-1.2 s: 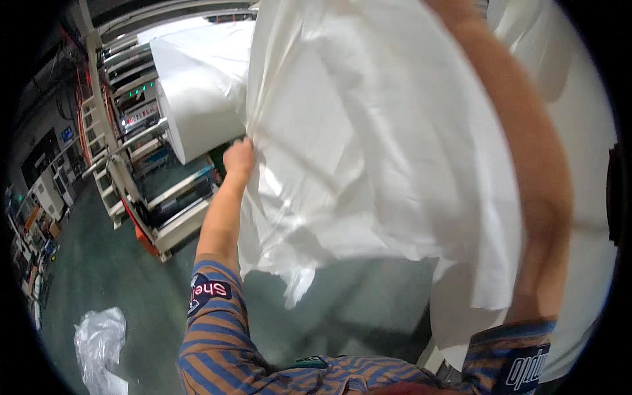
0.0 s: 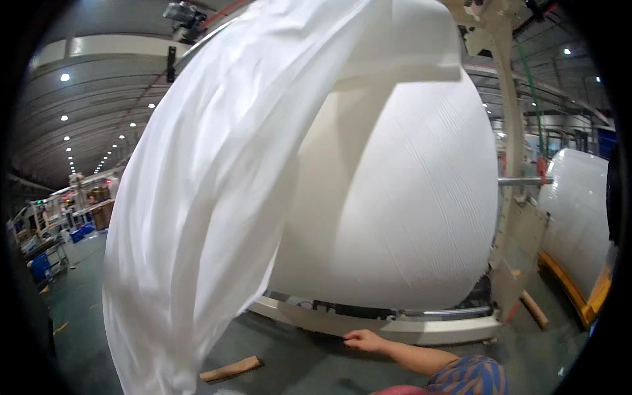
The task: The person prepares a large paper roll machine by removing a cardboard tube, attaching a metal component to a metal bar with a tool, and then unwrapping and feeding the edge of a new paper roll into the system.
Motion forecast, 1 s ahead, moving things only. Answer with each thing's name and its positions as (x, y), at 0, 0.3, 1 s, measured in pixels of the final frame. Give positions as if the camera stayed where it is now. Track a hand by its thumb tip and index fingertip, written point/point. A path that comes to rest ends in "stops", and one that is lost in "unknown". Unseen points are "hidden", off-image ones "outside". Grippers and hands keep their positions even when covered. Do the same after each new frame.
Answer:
white paper sheet: (212, 188) (249, 199) (302, 257)
left hand: (141, 389)/(131, 382) (193, 391)/(183, 385) outside
right hand: (344, 344)/(342, 340) (401, 372)/(400, 373) outside

